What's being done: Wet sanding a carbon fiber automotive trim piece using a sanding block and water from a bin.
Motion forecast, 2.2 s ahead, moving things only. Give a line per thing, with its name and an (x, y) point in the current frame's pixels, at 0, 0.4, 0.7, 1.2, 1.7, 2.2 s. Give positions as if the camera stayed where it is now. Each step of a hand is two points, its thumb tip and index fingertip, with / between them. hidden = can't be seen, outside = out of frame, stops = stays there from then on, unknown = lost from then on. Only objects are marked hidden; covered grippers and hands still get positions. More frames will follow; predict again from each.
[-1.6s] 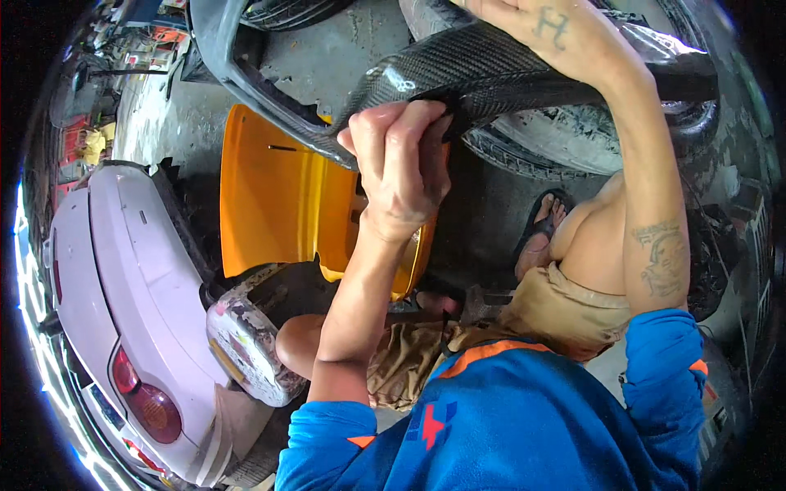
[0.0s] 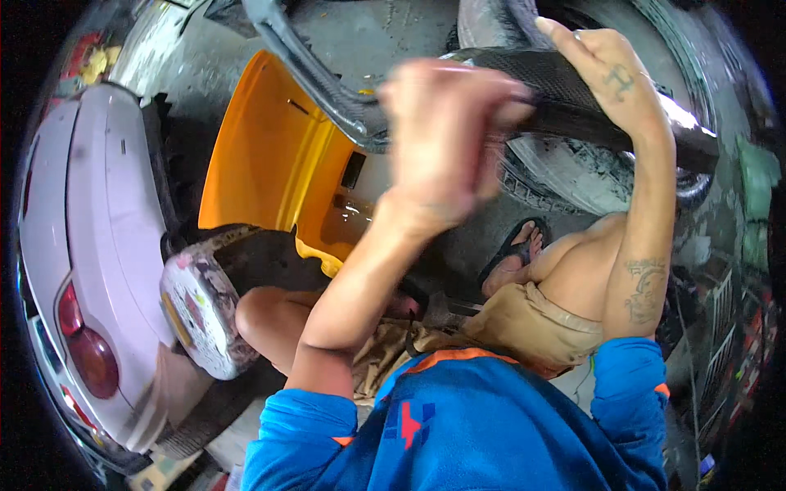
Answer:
carbon fiber trim piece: (497, 76) (474, 94) (486, 97) (486, 71) (499, 65) (460, 74)
left hand: (482, 96)/(487, 81) (348, 181)/(350, 180) (351, 169)/(350, 171) (529, 126)/(550, 106) (527, 138)/(550, 101) (539, 120)/(567, 106)
right hand: (555, 40)/(547, 22) (552, 27)/(565, 33) (566, 35)/(577, 54) (566, 33)/(546, 12) (551, 22)/(599, 77) (553, 16)/(598, 68)

